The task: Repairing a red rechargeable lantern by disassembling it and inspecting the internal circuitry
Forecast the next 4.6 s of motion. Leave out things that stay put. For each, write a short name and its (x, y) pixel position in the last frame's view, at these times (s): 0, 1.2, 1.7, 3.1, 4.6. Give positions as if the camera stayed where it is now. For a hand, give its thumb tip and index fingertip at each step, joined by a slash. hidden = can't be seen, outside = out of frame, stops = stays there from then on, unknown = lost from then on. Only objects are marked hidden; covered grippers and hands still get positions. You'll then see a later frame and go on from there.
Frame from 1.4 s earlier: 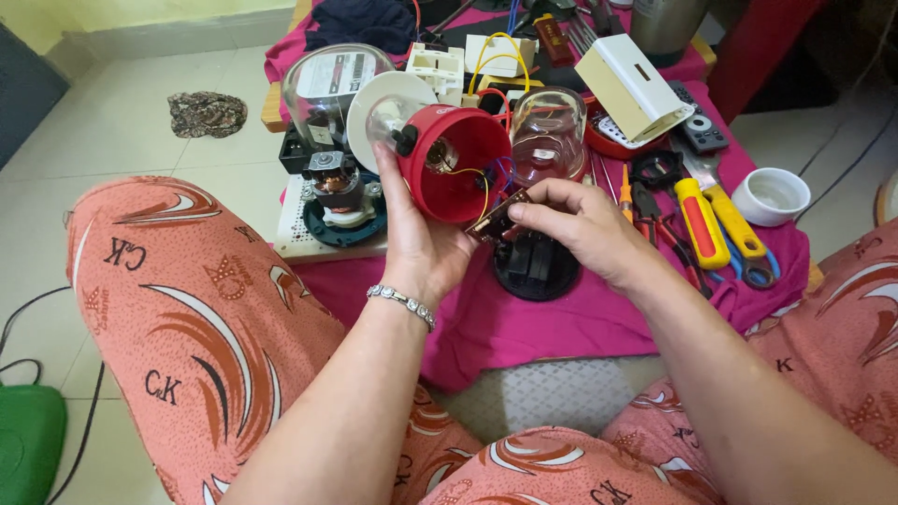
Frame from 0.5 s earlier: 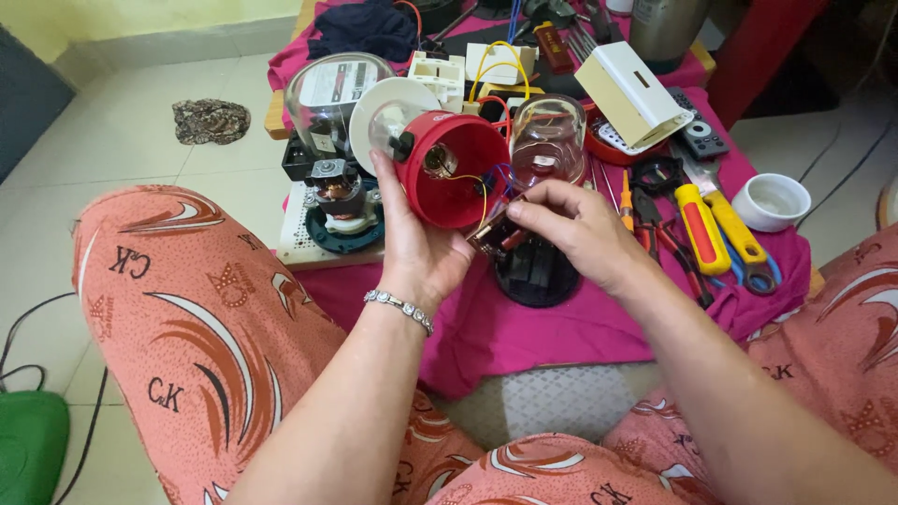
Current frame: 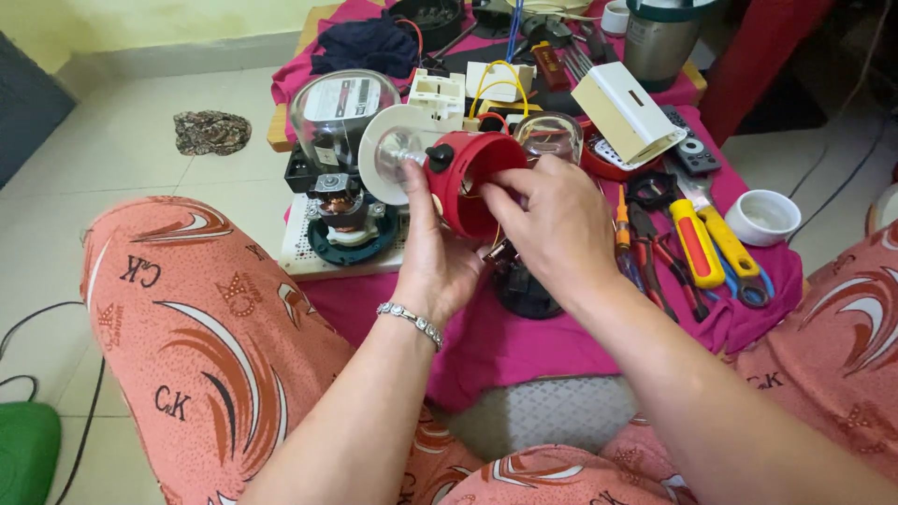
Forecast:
left hand: (400, 162)/(467, 170) (411, 155)/(459, 163) (413, 148)/(461, 165) (404, 149)/(464, 166) (404, 166)/(473, 175)
right hand: (487, 192)/(495, 187) (481, 211)/(498, 214) (489, 213)/(511, 204) (505, 216)/(498, 197) (467, 210)/(473, 203)

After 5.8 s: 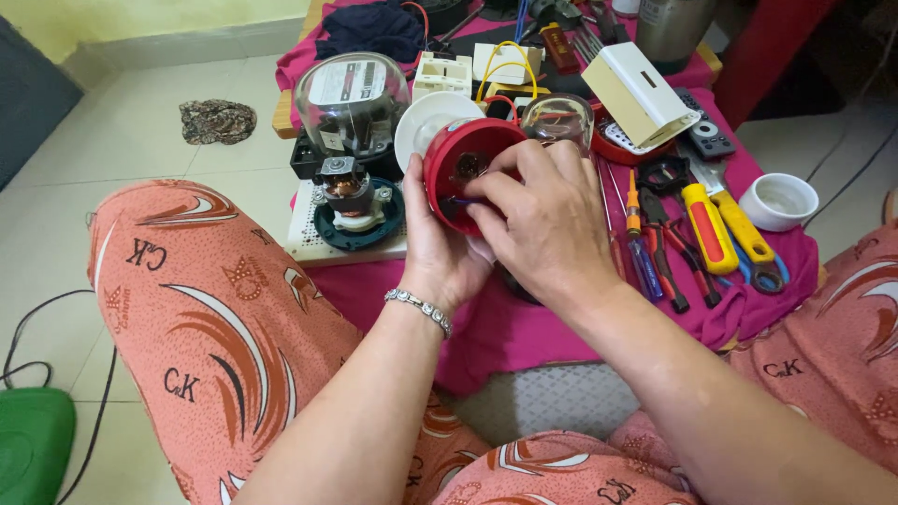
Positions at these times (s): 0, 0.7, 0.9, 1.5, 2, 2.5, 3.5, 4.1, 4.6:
red lantern with white cap: (460, 159) (461, 160) (459, 161) (477, 163) (482, 165) (482, 162) (484, 163) (469, 162) (468, 153)
small wired circuit board: hidden hidden hidden (509, 263) (502, 262) (502, 260) (503, 261) (521, 244) (518, 246)
left hand: (406, 140)/(476, 149) (402, 142)/(472, 153) (403, 147)/(474, 160) (420, 133)/(499, 154) (433, 128)/(490, 154) (427, 126)/(497, 151) (431, 125)/(498, 152) (411, 142)/(471, 160) (417, 127)/(471, 147)
right hand: (472, 206)/(473, 192) (480, 214)/(459, 190) (483, 221)/(453, 195) (531, 204)/(510, 189) (535, 216)/(506, 190) (527, 214)/(502, 197) (528, 211)/(511, 190) (575, 224)/(567, 195) (539, 260)/(537, 235)

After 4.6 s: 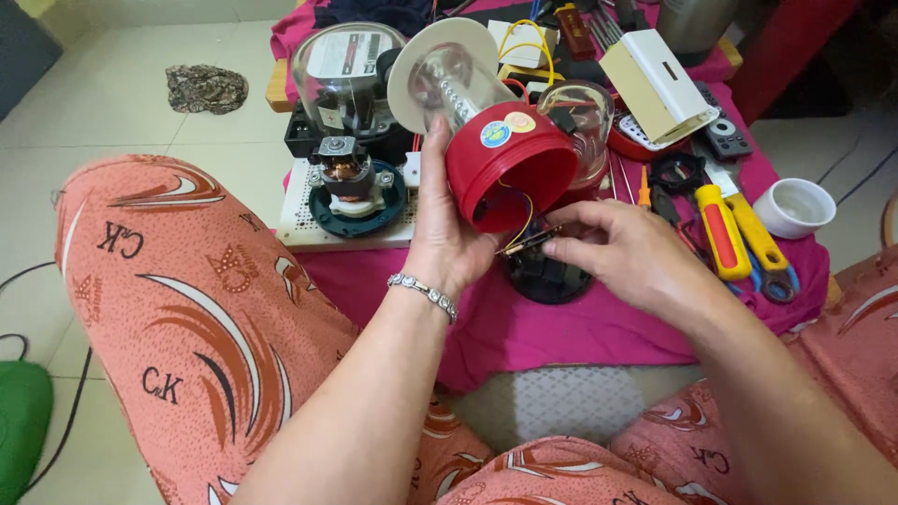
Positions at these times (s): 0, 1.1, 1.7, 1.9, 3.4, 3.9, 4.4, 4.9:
small wired circuit board: (530, 240) (541, 214) (533, 217) (523, 231) (541, 210) stops
left hand: (436, 106)/(489, 132) (414, 114)/(485, 125) (426, 125)/(481, 128) (438, 123)/(489, 133) (436, 120)/(482, 131) (438, 123)/(480, 133) (430, 128)/(482, 125) (433, 129)/(481, 123)
right hand: (552, 256)/(550, 229) (588, 222)/(575, 199) (549, 215)/(544, 206) (535, 221)/(533, 206) (626, 171)/(612, 157) (623, 172)/(617, 170) (634, 148)/(636, 150) (683, 137)/(666, 119)

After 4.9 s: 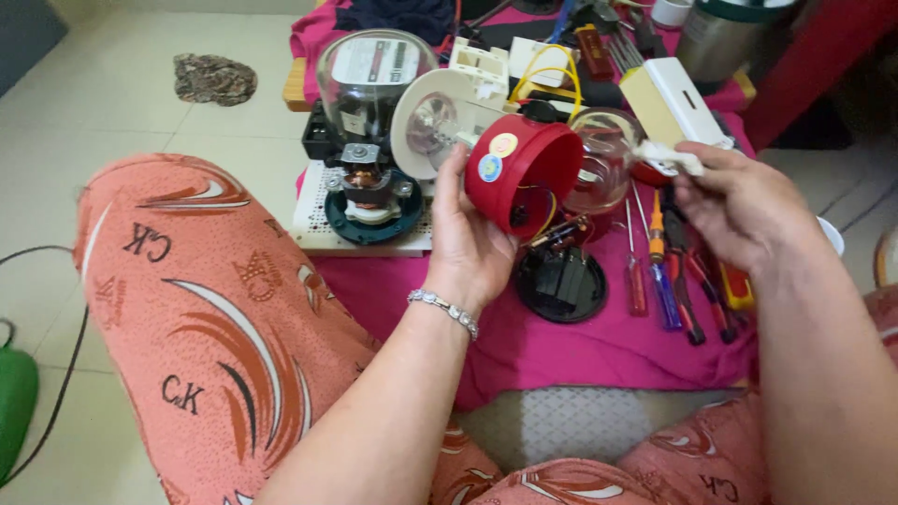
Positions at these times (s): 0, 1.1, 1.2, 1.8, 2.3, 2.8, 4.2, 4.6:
red lantern with white cap: (495, 154) (509, 156) (508, 157) (513, 161) (507, 165) (507, 165) (503, 163) (501, 160)
small wired circuit board: (558, 234) (566, 245) (564, 247) (550, 261) stops
small white tissue wad: (668, 157) hidden hidden hidden hidden (540, 214) hidden (531, 194)
left hand: (456, 151)/(503, 145) (479, 144)/(524, 148) (476, 145)/(520, 145) (507, 138)/(487, 169) (494, 132)/(487, 168) (488, 127)/(485, 164) (482, 130)/(493, 156) (480, 128)/(488, 158)
right hand: (699, 166)/(681, 147) (589, 202)/(569, 178) (586, 210)/(561, 189) (575, 219)/(575, 221) (567, 236)/(551, 225) (569, 233)/(551, 216) (563, 223)/(533, 202) (564, 223)/(539, 212)

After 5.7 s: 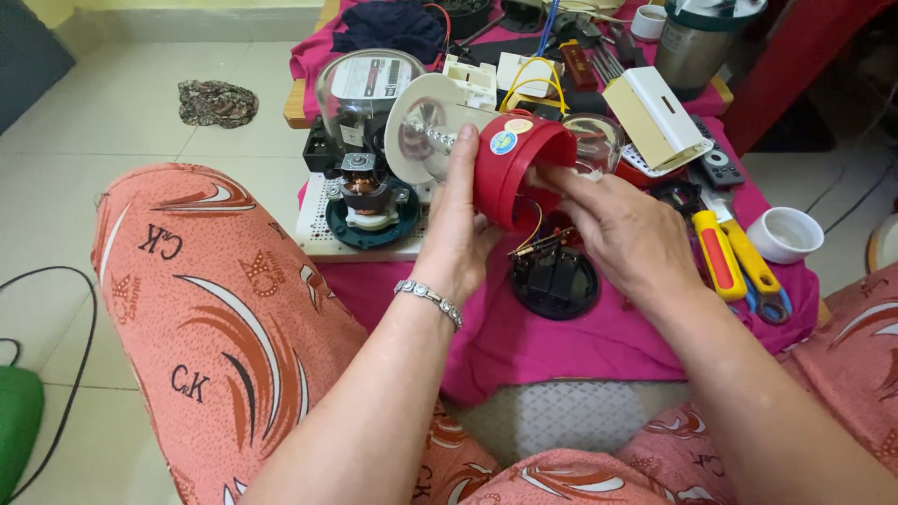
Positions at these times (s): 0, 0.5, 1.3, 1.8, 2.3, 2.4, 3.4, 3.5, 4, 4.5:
small wired circuit board: (542, 244) (551, 239) (563, 228) (548, 233) (551, 228) (545, 228) (559, 231) stops
small white tissue wad: (589, 175) (579, 165) (494, 242) (495, 246) (461, 233) (463, 242) (499, 238) (495, 239) (499, 254) (512, 255)
left hand: (471, 114)/(474, 157) (451, 148)/(509, 147) (436, 155)/(484, 153) (423, 145)/(478, 162) (419, 111)/(459, 160) (419, 133)/(457, 181) (433, 143)/(486, 163) (436, 142)/(487, 167) (430, 131)/(485, 151) (436, 153)/(488, 144)
right hand: (568, 204)/(548, 176) (595, 176)/(585, 160) (497, 260)/(493, 235) (507, 277)/(495, 245) (468, 289)/(454, 209) (478, 302)/(459, 227) (513, 277)/(509, 259) (510, 280)/(503, 268) (519, 290)/(493, 243) (522, 285)/(499, 227)

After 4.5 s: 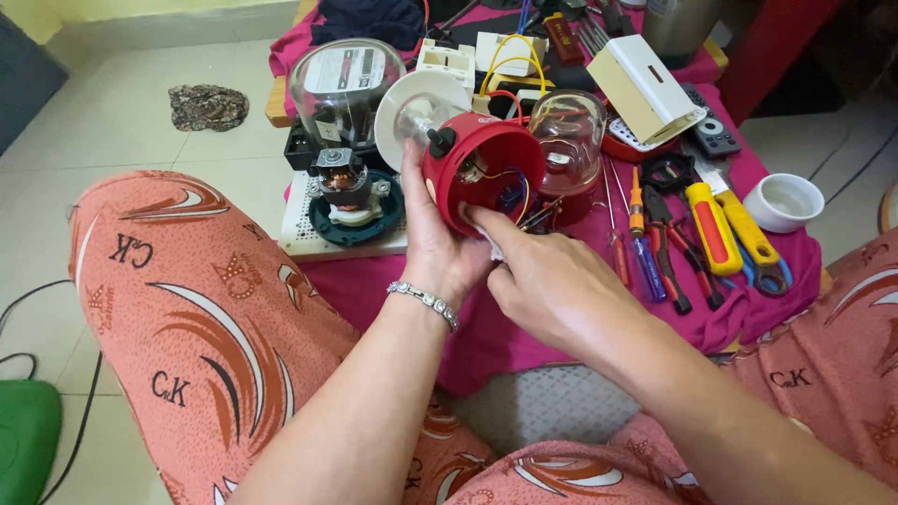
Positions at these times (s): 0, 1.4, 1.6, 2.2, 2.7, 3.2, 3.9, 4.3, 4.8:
small white tissue wad: (494, 245) (491, 243) (491, 242) (494, 241) (467, 240) (498, 160) (485, 168) (461, 227) (488, 187)
left hand: (410, 145)/(466, 133) (409, 135)/(472, 148) (409, 134)/(471, 148) (399, 136)/(463, 144) (396, 140)/(459, 146) (399, 140)/(467, 144) (411, 135)/(475, 156) (408, 150)/(472, 142) (418, 148)/(482, 153)
right hand: (505, 276)/(480, 217) (503, 272)/(484, 244) (496, 277)/(491, 252) (499, 282)/(464, 218) (475, 264)/(437, 251) (476, 194)/(468, 191) (485, 165)/(482, 159) (476, 232)/(469, 223) (511, 181)/(499, 163)

